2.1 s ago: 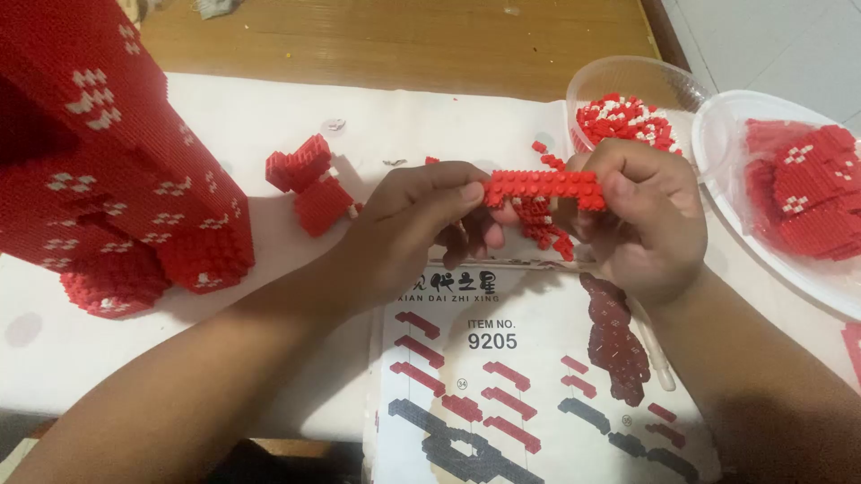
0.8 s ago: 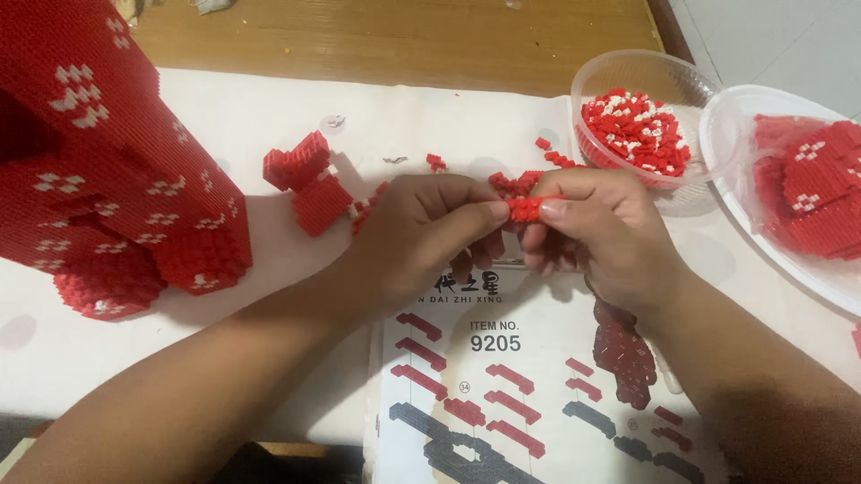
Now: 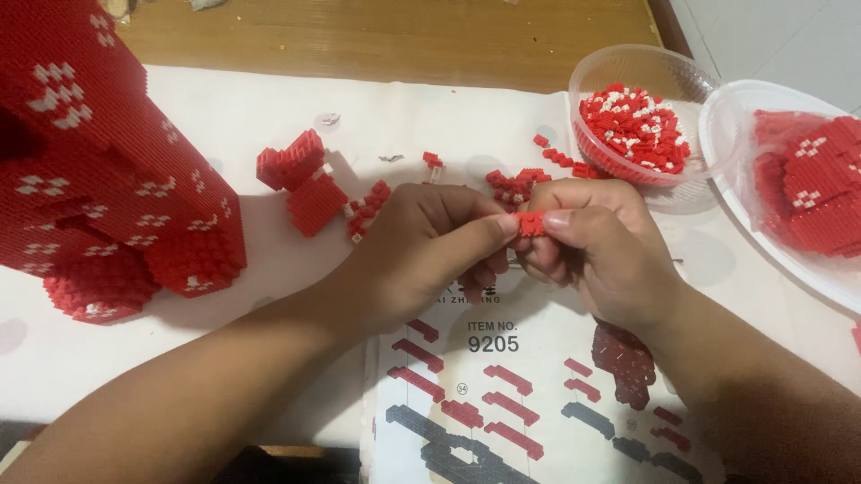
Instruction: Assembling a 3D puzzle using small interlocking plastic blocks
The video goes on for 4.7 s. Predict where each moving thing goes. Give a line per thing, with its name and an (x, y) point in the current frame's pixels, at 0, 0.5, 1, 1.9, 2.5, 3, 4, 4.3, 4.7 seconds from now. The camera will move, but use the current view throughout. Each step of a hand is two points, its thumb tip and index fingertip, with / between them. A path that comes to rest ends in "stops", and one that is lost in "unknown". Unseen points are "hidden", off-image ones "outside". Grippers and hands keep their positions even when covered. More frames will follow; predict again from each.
red arch-shaped block strip: (530, 223) (525, 224) (490, 187) (502, 217) (508, 181) (454, 294) (439, 298) stops
left hand: (514, 222)/(515, 254) (509, 224)/(498, 263) (498, 201)/(495, 181) (502, 222)/(510, 197) (491, 199)/(482, 175) (433, 298)/(436, 297) (409, 200)/(412, 212) (410, 186)/(422, 189) (394, 137)/(408, 145)
right hand: (544, 219)/(546, 251) (536, 220)/(541, 254) (512, 199)/(508, 195) (534, 227)/(528, 199) (526, 199)/(536, 170) (542, 180)/(546, 186) (515, 221)/(507, 202) (523, 218)/(508, 199) (514, 227)/(502, 197)

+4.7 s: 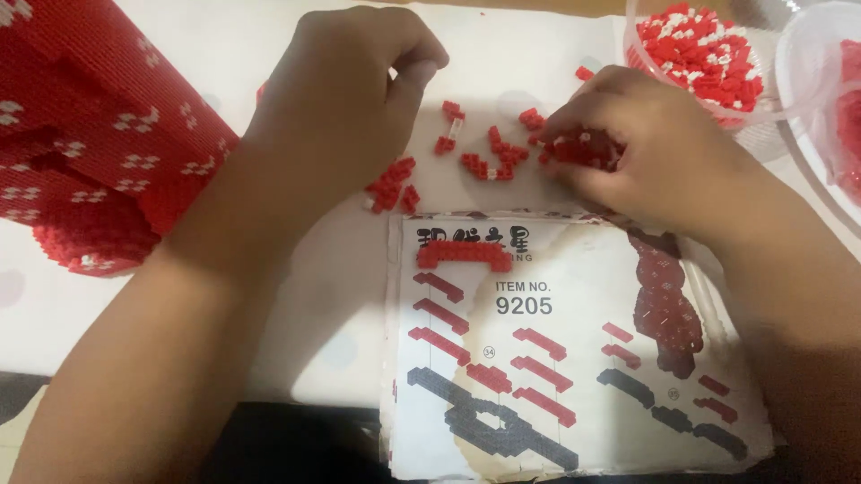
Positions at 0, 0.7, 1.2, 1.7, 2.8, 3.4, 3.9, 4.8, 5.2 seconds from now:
curved red and white block chain: hidden hidden hidden (541, 154) (505, 63) (507, 61) (475, 106) (464, 120) (466, 122)
left hand: (419, 58)/(436, 70) (330, 87)/(317, 106) (376, 95)/(337, 80) (507, 138)/(492, 126) (468, 79)/(479, 89) (470, 80)/(479, 81) (450, 108)/(457, 95) (455, 144)/(420, 158) (448, 150)/(420, 157)
right hand: (553, 174)/(540, 138) (542, 181)/(516, 136) (629, 172)/(597, 172) (579, 174)/(570, 163) (543, 188)/(532, 161) (625, 111)/(651, 185) (619, 149)/(602, 144) (574, 165)/(577, 147) (572, 127)/(562, 124)

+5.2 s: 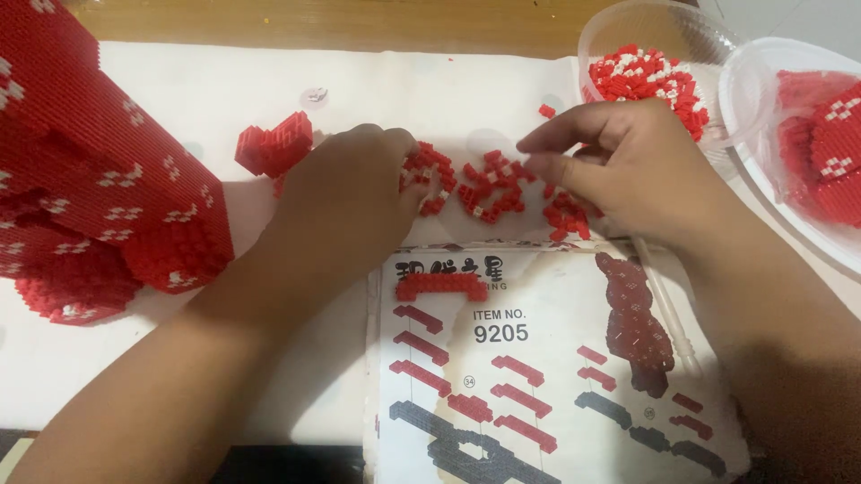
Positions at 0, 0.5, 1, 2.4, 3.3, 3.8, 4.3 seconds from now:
curved red and white block chain: (433, 160) (436, 161) (456, 126) (516, 149) (528, 165) (526, 100) (532, 211)
left hand: (418, 186)/(392, 193) (410, 179)/(400, 183) (419, 138)/(437, 104) (485, 168)/(490, 120) (502, 178)/(508, 172) (480, 144)/(500, 137) (499, 188)/(518, 198)
right hand: (529, 162)/(521, 159) (613, 60)/(615, 187) outside/(718, 55) (753, 44)/(666, 16) (543, 160)/(539, 164) (532, 168)/(536, 149) (542, 157)/(541, 173)

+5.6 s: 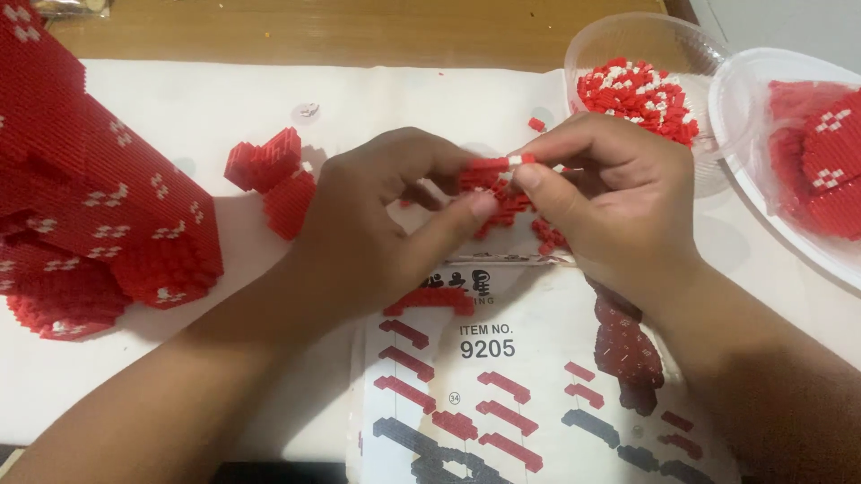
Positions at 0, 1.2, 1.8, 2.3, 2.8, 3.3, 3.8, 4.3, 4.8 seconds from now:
curved red and white block chain: (498, 168) (530, 171) (529, 177) (534, 147) (509, 167) (501, 188) (516, 177) hidden hidden
small red block piece: hidden hidden hidden hidden hidden hidden (446, 115) (466, 146) (491, 163)
left hand: (487, 203)/(492, 165) (453, 146)/(466, 159) (447, 145)/(468, 146) (511, 245)/(516, 204) (482, 196)/(486, 147) (489, 205)/(488, 185) (435, 123)/(443, 120) (460, 154)/(466, 152) (488, 203)/(492, 158)
right hand: (522, 165)/(527, 165) (534, 141)/(528, 146) (535, 146)/(517, 138) (546, 151)/(536, 147) (597, 158)/(530, 164) (519, 186)/(514, 167) (522, 167)/(517, 166) (499, 230)/(485, 200) (507, 188)/(511, 187)

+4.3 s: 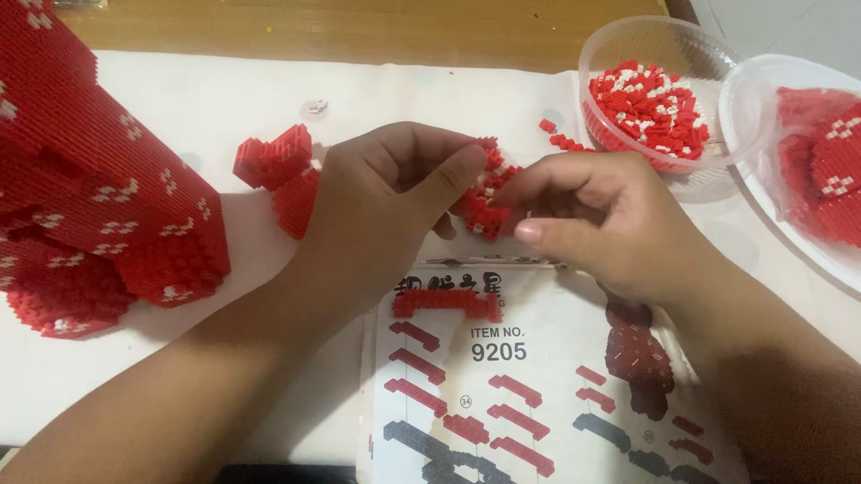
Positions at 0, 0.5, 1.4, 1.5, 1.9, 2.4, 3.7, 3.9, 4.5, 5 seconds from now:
small red block piece: (484, 148) (508, 165) (578, 124) (570, 136) (552, 163) (521, 291) (498, 305) (499, 271) (521, 257) hidden
tiny red brick: (494, 309) (494, 309) (494, 309) (493, 292) (490, 264) (485, 209) (474, 172) (476, 175) (484, 203) (475, 229)
left hand: (480, 155)/(484, 153) (509, 207)/(514, 160) (497, 318)/(481, 282) (495, 308)/(482, 284) (490, 231)/(456, 254) (496, 178)/(493, 200) (475, 170)/(484, 174) (476, 186)/(491, 172) (478, 189)/(485, 196) (468, 275)/(434, 292)
right hand: (515, 233)/(500, 203) (521, 191)/(524, 190) (596, 119)/(598, 119) (598, 124)/(598, 128) (562, 155)/(551, 169) (530, 294)/(511, 303) (504, 309)/(485, 314) (509, 284)/(485, 265) (520, 268)/(517, 260) (530, 270)/(513, 277)

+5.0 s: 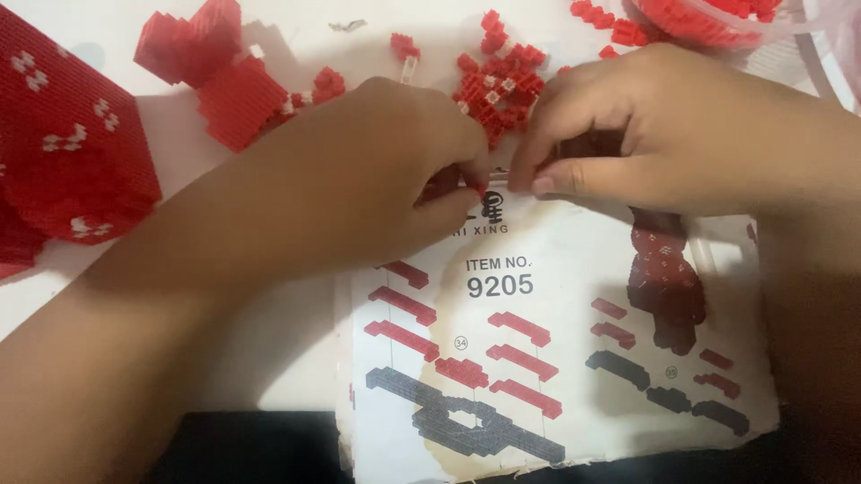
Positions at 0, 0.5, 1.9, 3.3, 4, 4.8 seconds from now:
small red block piece: hidden hidden (552, 159) (563, 165) (573, 145) (545, 123)
tiny red brick: (481, 106) (476, 146) (474, 162) (474, 164) (487, 134) (508, 87)
left hand: (465, 188)/(422, 212) (456, 151)/(456, 168) (459, 160)/(460, 177) (459, 163)/(461, 174) (469, 154)/(463, 156) (491, 89)/(500, 86)
right hand: (544, 180)/(521, 190) (558, 235)/(523, 169) (550, 241)/(561, 182) (544, 232)/(564, 193) (548, 231)/(552, 151) (549, 120)/(532, 103)

